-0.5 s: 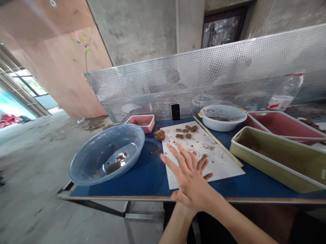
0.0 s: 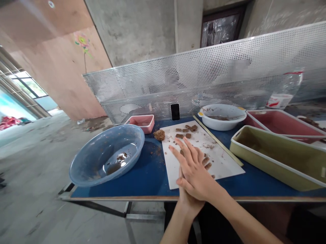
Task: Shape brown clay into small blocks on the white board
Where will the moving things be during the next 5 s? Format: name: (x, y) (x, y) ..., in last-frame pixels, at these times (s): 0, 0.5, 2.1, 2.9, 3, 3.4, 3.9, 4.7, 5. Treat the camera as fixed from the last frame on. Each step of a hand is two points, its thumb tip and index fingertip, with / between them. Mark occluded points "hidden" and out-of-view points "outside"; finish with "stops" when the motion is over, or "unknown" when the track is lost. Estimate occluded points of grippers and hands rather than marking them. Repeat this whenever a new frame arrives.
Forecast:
small brown clay piece: hidden (186, 185) hidden (179, 177) (179, 178) (179, 179) (179, 178) (186, 149) (187, 134)
left hand: (178, 163)/(183, 150) (182, 161)/(192, 150) (173, 162)/(180, 154) (161, 156)/(172, 149) (161, 157)/(172, 149) (161, 157)/(172, 149) (161, 156)/(173, 149) (175, 147)/(178, 152) (175, 130)/(176, 132)
right hand: (172, 189)/(170, 149) (181, 173)/(175, 141) (166, 170)/(161, 152) (178, 182)/(173, 173) (178, 183)/(173, 175) (177, 182)/(173, 178) (176, 182)/(176, 177) (183, 150)/(184, 149) (184, 135)/(186, 135)

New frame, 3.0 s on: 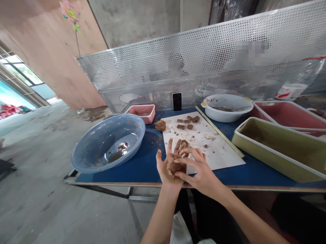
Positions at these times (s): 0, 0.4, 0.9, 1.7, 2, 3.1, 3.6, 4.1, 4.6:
small brown clay piece: (178, 167) (179, 168) (179, 167) (187, 140) (188, 124) (184, 132) stops
left hand: (161, 146)/(172, 139) (162, 147)/(173, 139) (161, 146)/(173, 139) (175, 138)/(178, 142) (176, 120)/(177, 122) (185, 129)/(184, 134) stops
right hand: (177, 172)/(173, 164) (176, 170)/(173, 167) (176, 171)/(176, 166) (184, 140)/(184, 140) (185, 125)/(186, 126) (183, 134)/(183, 130) stops

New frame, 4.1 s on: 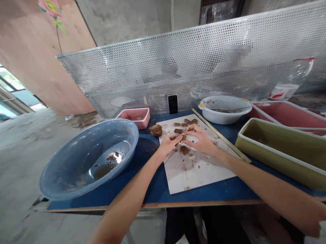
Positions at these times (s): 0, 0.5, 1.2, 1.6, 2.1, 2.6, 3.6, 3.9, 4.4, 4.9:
left hand: (185, 135)/(184, 140) (184, 135)/(182, 141) (184, 135)/(183, 138) (185, 135)/(183, 138) (184, 134)/(183, 137) (183, 132)/(179, 142) (185, 134)/(183, 140) (186, 137)/(181, 143) (187, 141)/(182, 146) (191, 144)/(184, 147)

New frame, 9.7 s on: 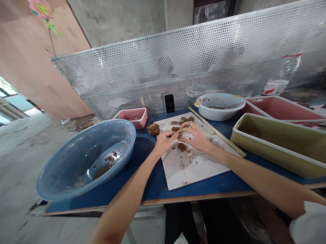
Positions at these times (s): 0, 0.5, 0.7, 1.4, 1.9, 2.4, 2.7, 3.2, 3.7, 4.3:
right hand: (178, 138)/(177, 133) (178, 137)/(179, 133) (178, 137)/(178, 131) (179, 138)/(178, 132) (180, 135)/(180, 132) (180, 133)/(181, 138) (181, 131)/(181, 135) (179, 134)/(180, 135) stops

